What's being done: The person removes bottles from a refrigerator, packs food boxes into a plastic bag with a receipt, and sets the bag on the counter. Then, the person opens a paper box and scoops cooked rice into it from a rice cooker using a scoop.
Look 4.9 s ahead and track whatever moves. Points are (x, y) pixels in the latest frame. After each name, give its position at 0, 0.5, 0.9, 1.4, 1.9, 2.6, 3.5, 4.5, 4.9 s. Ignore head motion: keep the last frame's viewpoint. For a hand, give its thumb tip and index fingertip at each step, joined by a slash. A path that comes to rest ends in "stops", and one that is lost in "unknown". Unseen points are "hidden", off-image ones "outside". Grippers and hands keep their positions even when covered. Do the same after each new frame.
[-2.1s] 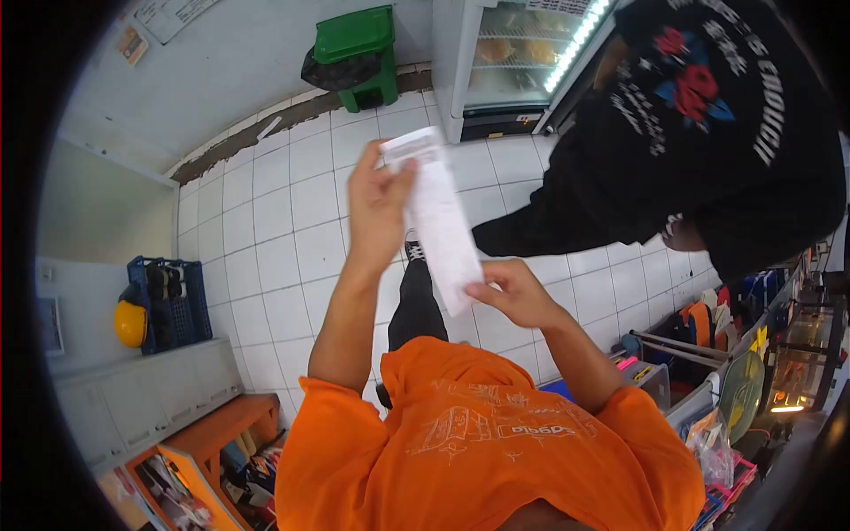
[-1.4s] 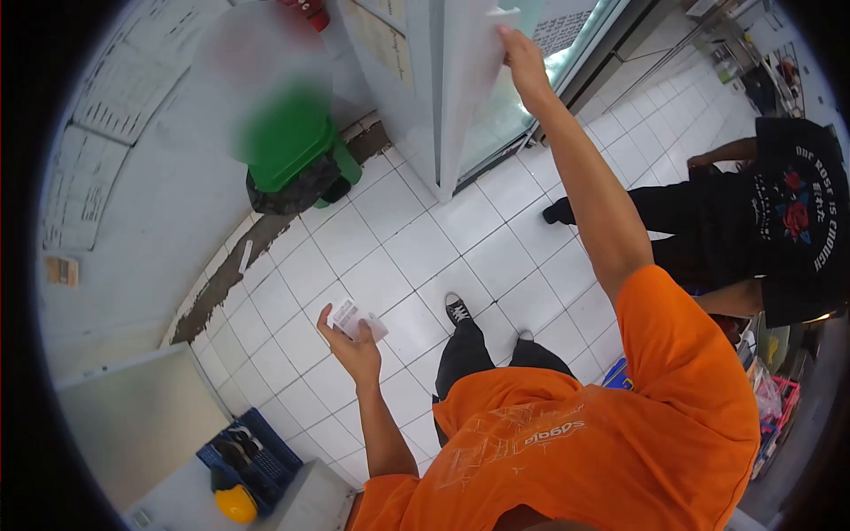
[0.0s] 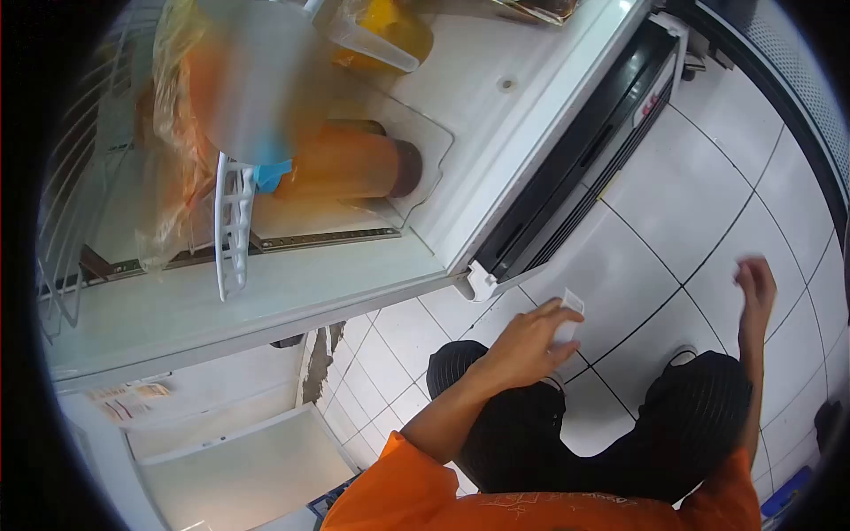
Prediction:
white paper receipt: (570, 313) (549, 327) (556, 324) (557, 319) (551, 322) (471, 310) (482, 334) (387, 229) (348, 184)
blue-capped sauce bottle: (332, 165) (310, 165) (349, 251) (539, 61) (453, 34) (502, 362) (496, 404) (346, 132) (334, 131)
pink-capped sauce bottle: hidden hidden (346, 144) (346, 144) (346, 144) (346, 144) (417, 199) (751, 203) (754, 239)
left hand: (575, 344)/(578, 318) (556, 365)/(554, 337) (560, 364)/(559, 334) (567, 365)/(566, 333) (558, 367)/(558, 336) (512, 378)/(493, 320) (510, 399)/(490, 349) (396, 149)/(340, 146) (389, 134)/(307, 174)
right hand: (748, 275)/(746, 271) (305, 204)/(295, 136) (350, 284)/(299, 238) (484, 114)/outside (406, 49)/outside (474, 382)/(401, 315) (379, 274)/(336, 165) (768, 291)/(799, 169) (771, 352)/(806, 195)

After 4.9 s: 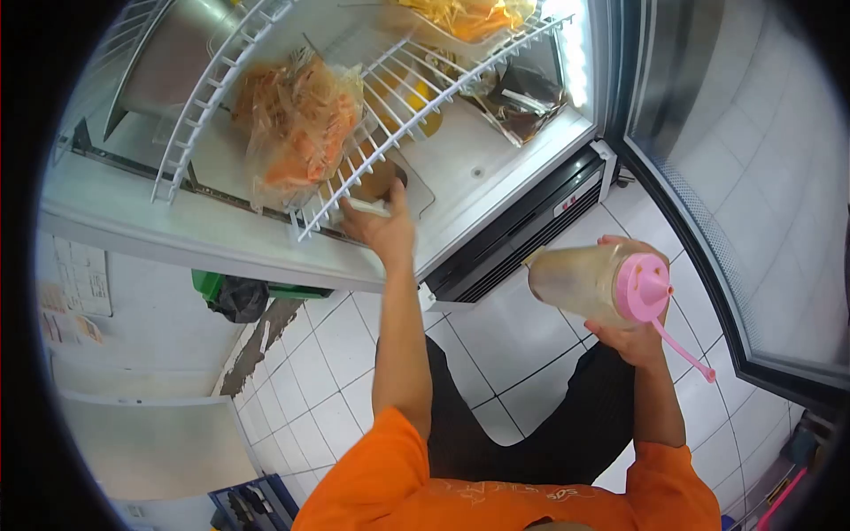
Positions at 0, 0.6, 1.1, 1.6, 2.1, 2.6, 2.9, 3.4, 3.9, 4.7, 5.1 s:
white paper receipt: (369, 207) (456, 506) outside hidden hidden hidden hidden hidden hidden hidden hidden
left hand: (403, 188)/(344, 191) (458, 529)/(458, 508) (247, 528)/(261, 513) unknown

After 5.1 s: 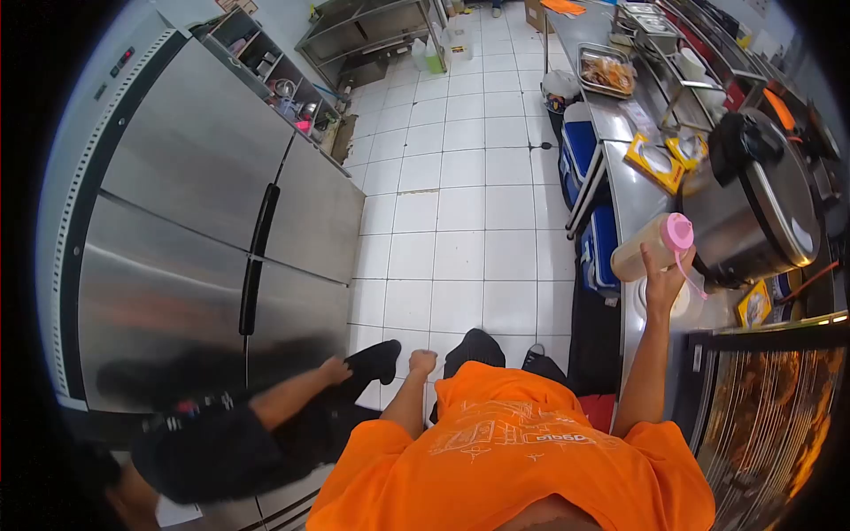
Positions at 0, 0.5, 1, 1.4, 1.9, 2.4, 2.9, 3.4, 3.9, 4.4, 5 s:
white paper receipt: (443, 323) (429, 267) (428, 127) (395, 158) (384, 111) (379, 110) (374, 108) (369, 107) (373, 104) (378, 101) (398, 90)
pink-capped sauce bottle: (651, 247) (625, 162) (506, 62) (453, 11) (393, 38) (390, 23) (386, 33) (412, 28) (438, 54) (444, 57) (460, 37)
left hand: (436, 353)/(432, 354) (435, 249)/(429, 254) (429, 122)/(428, 126) (394, 150)/(396, 157) (380, 107)/(382, 110) (371, 109)/(373, 113) (368, 90)/(370, 94) (370, 104)/(370, 107) (370, 111)/(369, 116) (383, 96)/(382, 99) (404, 85)/(405, 88)
right hand: (644, 248)/(675, 232) (608, 136)/(636, 134) (487, 51)/(504, 39) (439, 7)/outside (379, 32)/(387, 26) (377, 21)/(385, 12) (373, 27)/(382, 20) (396, 24)/(409, 13) (418, 43)/(437, 35) (427, 44)/(447, 37) (445, 24)/(466, 20)

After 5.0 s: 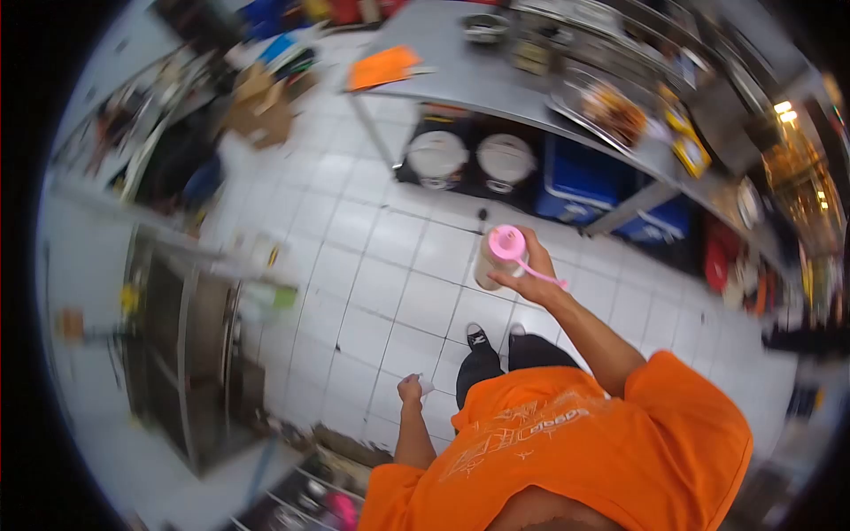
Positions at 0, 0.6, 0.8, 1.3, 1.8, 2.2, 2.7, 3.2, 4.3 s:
white paper receipt: (424, 386) (458, 328) (492, 313) (538, 296) (502, 327) (457, 361) (400, 400) (438, 431) hidden
pink-capped sauce bottle: (499, 258) (707, 230) (746, 195) (741, 175) stops
left hand: (420, 375)/(416, 373) (457, 318)/(447, 308) (492, 304)/(476, 293) (540, 291)/(529, 279) (502, 315)/(500, 314) (430, 382)/(429, 383) (391, 401)/(394, 404) (427, 436)/(427, 438) (434, 345)/(430, 342)
right hand: (494, 276)/(514, 228) (713, 219)/(731, 220) (748, 186)/(762, 194) (738, 190)/(755, 198) (638, 354)/(635, 355) (541, 339)/(536, 340) (402, 278)/(409, 271) (245, 262)/(247, 245) (562, 408)/(562, 412)

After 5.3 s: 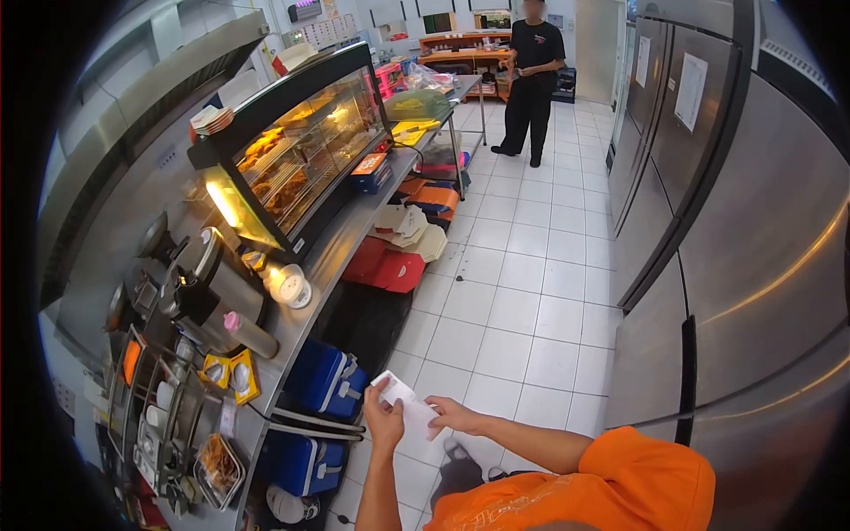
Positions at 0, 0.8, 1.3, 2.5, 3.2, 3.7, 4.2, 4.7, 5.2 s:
white paper receipt: (409, 405) (352, 186) (303, 96) (300, 86) (302, 85) (302, 85) (302, 85) (302, 85) hidden
stack of orange Mang Katsu food boxes: (372, 170) (372, 170) (372, 170) (372, 170) (372, 170) (371, 170) (377, 178) (465, 133) (491, 109)
left hand: (398, 401)/(390, 381) (330, 161)/(327, 154) (294, 79)/(295, 71) (296, 86)/(289, 75) (297, 87)/(289, 80) (361, 169)/(359, 184) (367, 176)/(370, 182) (451, 128)/(444, 135) (480, 107)/(477, 114)
right hand: (430, 424)/(418, 408) (375, 214)/(371, 210) (312, 124)/(310, 121) (381, 111)/(378, 108) (373, 184)/(368, 185) (375, 148)/(376, 157) (388, 162)/(401, 174) (476, 126)/(478, 133) (501, 101)/(503, 110)

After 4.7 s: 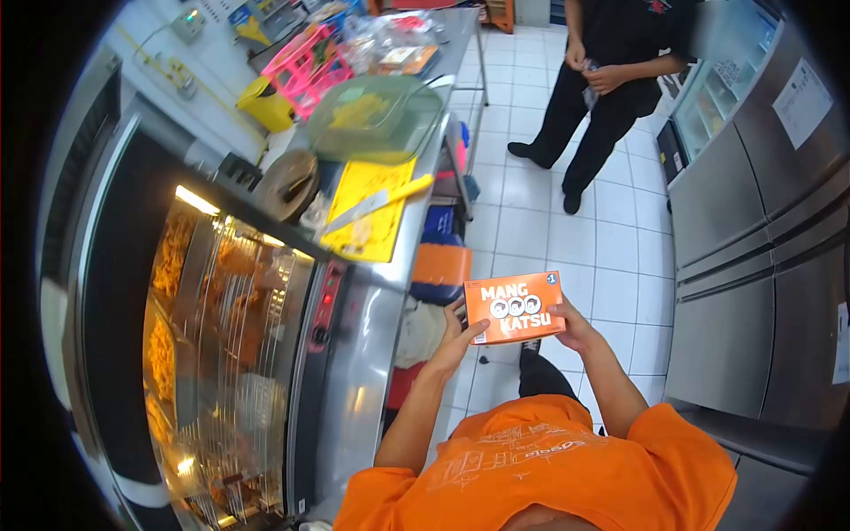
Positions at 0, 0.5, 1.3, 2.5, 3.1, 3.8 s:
stack of orange Mang Katsu food boxes: (515, 308) (558, 176) (482, 15) (454, 10) stops
left hand: (485, 321)/(461, 299) (535, 174)/(520, 173) (477, 11)/(472, 29) (420, 13)/(417, 13) (418, 3)/(416, 3) (410, 7)/(409, 8)
right hand: (547, 308)/(540, 280) (586, 158)/(577, 159) (584, 118)/(586, 121) (437, 0)/(435, 2) (419, 9)/(414, 9) (416, 18)/(413, 20)

